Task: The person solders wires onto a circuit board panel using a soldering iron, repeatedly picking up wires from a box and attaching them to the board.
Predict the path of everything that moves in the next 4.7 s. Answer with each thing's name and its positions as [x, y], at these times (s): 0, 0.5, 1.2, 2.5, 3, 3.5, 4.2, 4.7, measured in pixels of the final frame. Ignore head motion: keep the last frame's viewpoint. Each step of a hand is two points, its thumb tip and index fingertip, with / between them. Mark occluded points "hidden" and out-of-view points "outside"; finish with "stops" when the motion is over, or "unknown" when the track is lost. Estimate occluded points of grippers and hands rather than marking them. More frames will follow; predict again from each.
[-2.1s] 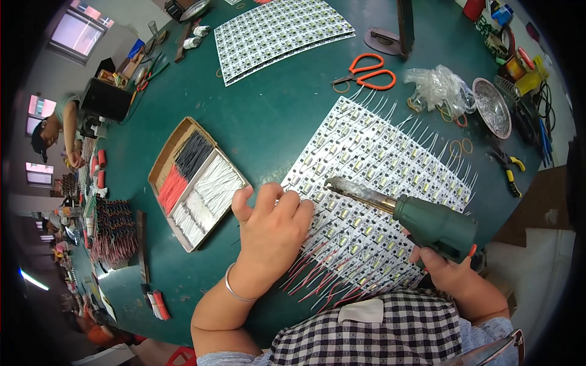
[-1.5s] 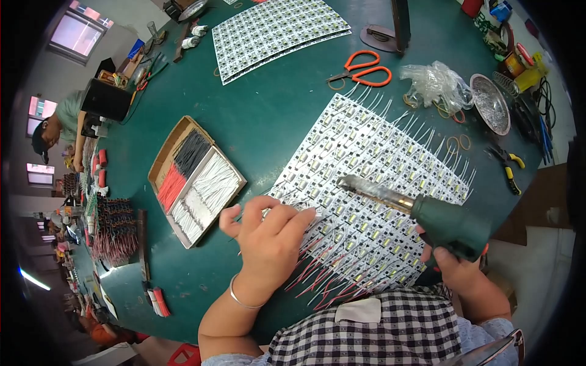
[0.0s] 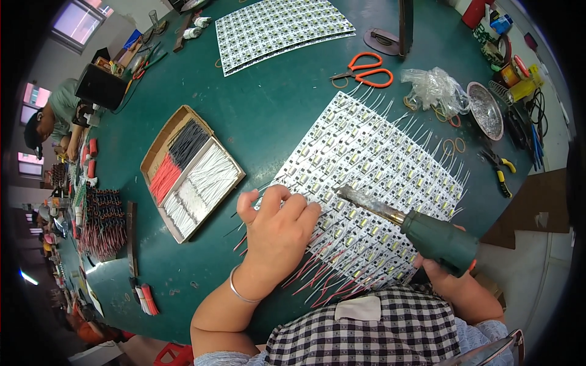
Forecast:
green soldering gun: [424, 231] [402, 236] [445, 204] [412, 247] [421, 247] [430, 248] [418, 253] [415, 257]
left hand: [303, 216]/[311, 212] [302, 213]/[310, 209] [290, 213]/[298, 209] [315, 220]/[323, 217] [314, 222]/[322, 215] [308, 220]/[317, 215] [325, 233]/[334, 226] [325, 231]/[334, 226]
right hand: [418, 260]/[417, 238] [402, 265]/[405, 240] [448, 247]/[437, 216] [409, 276]/[415, 245] [411, 276]/[408, 254] [421, 275]/[417, 259] [414, 284]/[417, 260] [413, 282]/[416, 260]

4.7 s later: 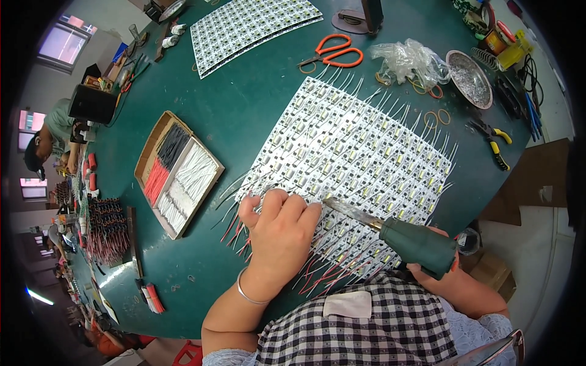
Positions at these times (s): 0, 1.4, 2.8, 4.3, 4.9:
green soldering gun: [404, 239] [416, 245] [442, 229] [432, 253] [441, 256]
left hand: [305, 216]/[313, 211] [318, 226]/[327, 218] [333, 235]/[344, 230] [328, 233]/[338, 224] [334, 239]/[344, 232]
right hand: [404, 265]/[404, 242] [413, 275]/[415, 248] [440, 262]/[434, 230] [423, 278]/[419, 254] [434, 278]/[427, 258]

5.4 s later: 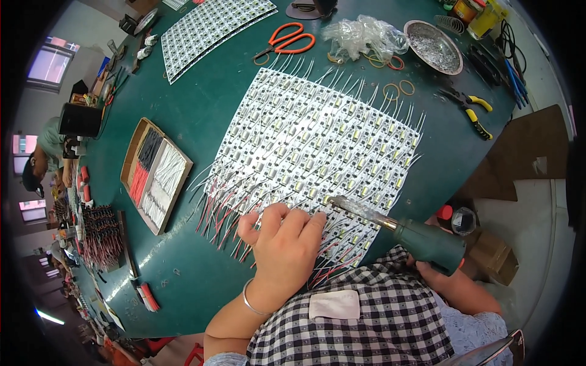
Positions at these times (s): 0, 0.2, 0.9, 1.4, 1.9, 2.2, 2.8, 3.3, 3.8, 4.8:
green soldering gun: [417, 239] [417, 238] [414, 239] [409, 239] [416, 239] [419, 239] [424, 225] [438, 216] [430, 224] [434, 233]
small bunch of white wires: hidden hidden hidden hidden hidden hidden hidden hidden [172, 162] [306, 215]
left hand: [311, 225]/[317, 216] [307, 221]/[313, 213] [309, 227]/[317, 219] [310, 227]/[317, 219] [311, 225]/[318, 220] [308, 232]/[316, 226] [238, 245]/[241, 238] [151, 168]/[151, 164] [169, 165]/[166, 165] [307, 220]/[303, 213]
right hand: [412, 260]/[403, 242] [411, 259]/[402, 241] [410, 261]/[403, 243] [407, 263]/[403, 239] [407, 265]/[399, 237] [415, 261]/[401, 238] [423, 254]/[409, 229] [436, 241]/[427, 217] [423, 253]/[420, 221] [429, 262]/[421, 231]

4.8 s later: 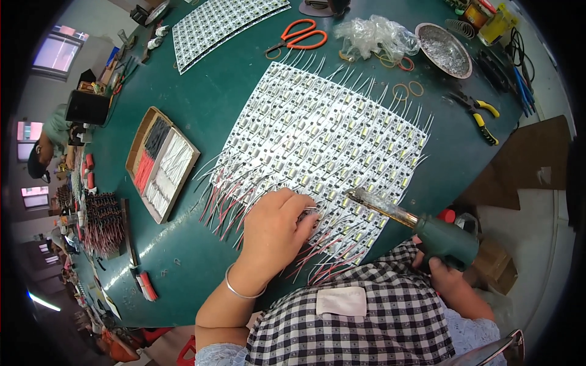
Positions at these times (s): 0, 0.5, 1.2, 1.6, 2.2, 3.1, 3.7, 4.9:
green soldering gun: [437, 234] [442, 239] [435, 252] [427, 253] [421, 252] [421, 255] [416, 255] [426, 251]
small bunch of white wires: [310, 210] [279, 195] [336, 227] [336, 225] [336, 226] [337, 228] [338, 232] hidden
left hand: [311, 215]/[308, 207] [266, 207]/[280, 184] [320, 231]/[329, 225] [321, 230]/[332, 220] [327, 232]/[334, 219] [323, 231]/[333, 220] [331, 231]/[336, 220] unknown
right hand: [430, 263]/[424, 232] [438, 265]/[426, 239] [424, 272]/[420, 253] [419, 275]/[418, 254] [415, 270]/[409, 251] [411, 265]/[407, 252] [407, 264]/[401, 249] [412, 263]/[411, 245]

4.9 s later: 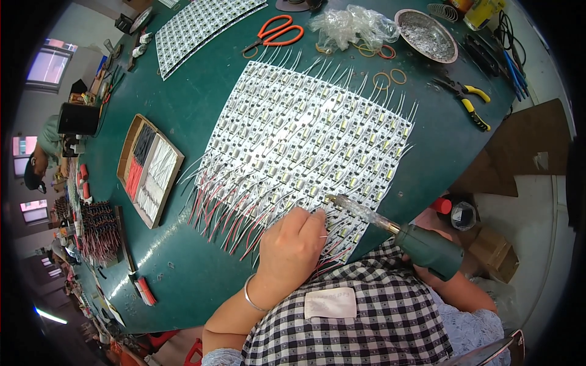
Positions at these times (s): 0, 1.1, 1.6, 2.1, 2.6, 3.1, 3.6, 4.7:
green soldering gun: [418, 244] [429, 255] [419, 254] [413, 257] [427, 258] [435, 263] [426, 261] [432, 261]
right hand: [404, 258]/[401, 239] [418, 269]/[414, 256] [413, 270]/[408, 255] [405, 266]/[401, 253] [414, 269]/[411, 248] [425, 270]/[418, 256] [417, 277]/[415, 254] [426, 269]/[418, 255]

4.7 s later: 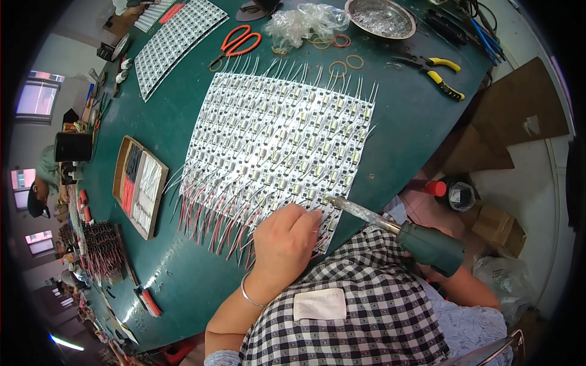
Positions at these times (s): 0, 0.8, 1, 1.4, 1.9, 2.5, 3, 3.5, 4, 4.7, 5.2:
green soldering gun: [419, 242] [431, 248] [426, 253] [423, 253] [417, 253] [436, 242] [436, 209] [421, 194] [415, 194] stops
left hand: [313, 223]/[316, 217] [313, 224]/[324, 214] [323, 223]/[325, 221] [320, 225]/[327, 219] [325, 225]/[327, 222] [326, 222]/[328, 221] [312, 240]/[313, 234] [131, 188]/[128, 184] [135, 187]/[134, 187] [131, 186]/[131, 185] [126, 188]/[128, 184]
right hand: [414, 252]/[404, 239] [420, 255]/[415, 245] [418, 257]/[410, 244] [416, 260]/[409, 244] [405, 268]/[407, 249] [417, 257]/[414, 241] [434, 237]/[415, 212] [417, 227]/[405, 196] [409, 225]/[397, 193] stops

